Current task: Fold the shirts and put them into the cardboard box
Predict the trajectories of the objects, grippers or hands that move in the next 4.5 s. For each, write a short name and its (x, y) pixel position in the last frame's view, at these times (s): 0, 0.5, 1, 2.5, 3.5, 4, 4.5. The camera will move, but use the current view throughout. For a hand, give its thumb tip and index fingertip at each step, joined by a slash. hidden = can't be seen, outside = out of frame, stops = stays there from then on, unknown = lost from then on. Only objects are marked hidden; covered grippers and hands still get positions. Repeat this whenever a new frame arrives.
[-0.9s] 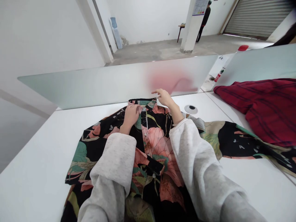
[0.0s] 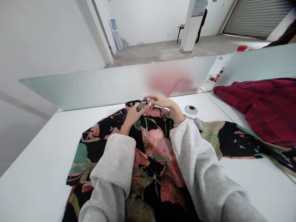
black floral shirt: (153, 170) (153, 171) (153, 170) (152, 169) (149, 170) (150, 182) (150, 182)
left hand: (145, 108)/(144, 109) (143, 105)/(137, 112) (145, 109)/(139, 109) (130, 107)/(135, 107) (132, 118)/(134, 112) outside outside
right hand: (150, 104)/(142, 100) (145, 103)/(141, 102) (149, 102)/(143, 95) (156, 101)/(148, 100) (148, 107)/(150, 99) (159, 107)/(154, 107) (154, 152)/(147, 150)

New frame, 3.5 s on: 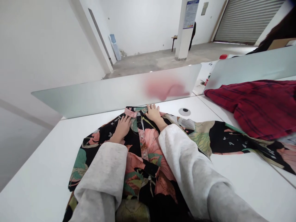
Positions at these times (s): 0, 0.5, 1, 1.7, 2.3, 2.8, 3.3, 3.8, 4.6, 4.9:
black floral shirt: (148, 171) (148, 181) (148, 181) (148, 181) (148, 181) (148, 180) outside (147, 218) (149, 180) (145, 176)
left hand: (130, 122)/(132, 117) outside outside outside outside outside outside outside (142, 208)/(143, 204) (122, 193)/(117, 181)
right hand: (145, 112)/(147, 104) (155, 112)/(151, 111) (149, 151)/(144, 150) unknown

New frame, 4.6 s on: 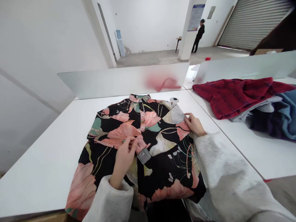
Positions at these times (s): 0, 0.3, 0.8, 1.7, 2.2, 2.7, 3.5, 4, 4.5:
left hand: (136, 140)/(137, 143) (123, 139)/(120, 136) (123, 142)/(124, 138) (100, 156)/(101, 150) (81, 157)/(84, 144) (97, 141)/(100, 138) (140, 158)/(143, 153) (145, 157)/(146, 148) (86, 146)/(88, 141)
right hand: (185, 118)/(184, 115) (181, 119)/(182, 117) (181, 129)/(179, 115) (173, 126)/(168, 120) (144, 139)/(138, 131) unknown

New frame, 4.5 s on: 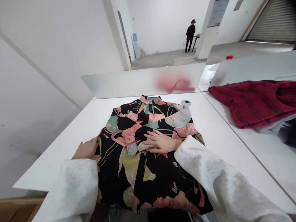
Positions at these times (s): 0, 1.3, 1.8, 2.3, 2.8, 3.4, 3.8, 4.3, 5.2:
black floral shirt: (148, 144) (152, 136) (150, 134) (150, 133) (150, 132) (149, 132) (149, 132) (150, 135) (150, 140)
left hand: (98, 141)/(101, 137) (131, 116)/(129, 109) (131, 115)/(129, 106) (125, 144)/(122, 129) (87, 192)/(77, 184) (90, 188)/(84, 185) (87, 183)/(86, 170) (100, 190)/(107, 183) (142, 198)/(148, 186)
right hand: (150, 152)/(143, 143) (174, 114)/(175, 106) unknown

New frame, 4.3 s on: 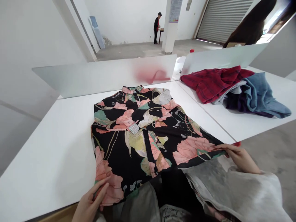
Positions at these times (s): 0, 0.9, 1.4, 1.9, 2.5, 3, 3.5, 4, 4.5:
left hand: (110, 186)/(112, 180) (151, 175)/(153, 164) (161, 174)/(165, 163) (110, 189)/(106, 178) (146, 180)/(140, 165) (153, 174)/(154, 163) (163, 171)/(165, 161) (142, 177)/(142, 168) (102, 188)/(94, 196)

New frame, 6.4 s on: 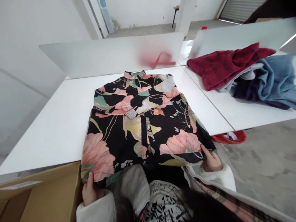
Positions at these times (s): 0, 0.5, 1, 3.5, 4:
black floral shirt: (141, 112) (141, 112) (142, 112) (142, 116) (137, 106)
left hand: (92, 169)/(94, 164) (115, 160)/(120, 159) (142, 153)/(145, 156) (106, 160)/(106, 155) (78, 108)/(84, 112)
right hand: (200, 145)/(198, 144) (200, 146)/(190, 149) unknown

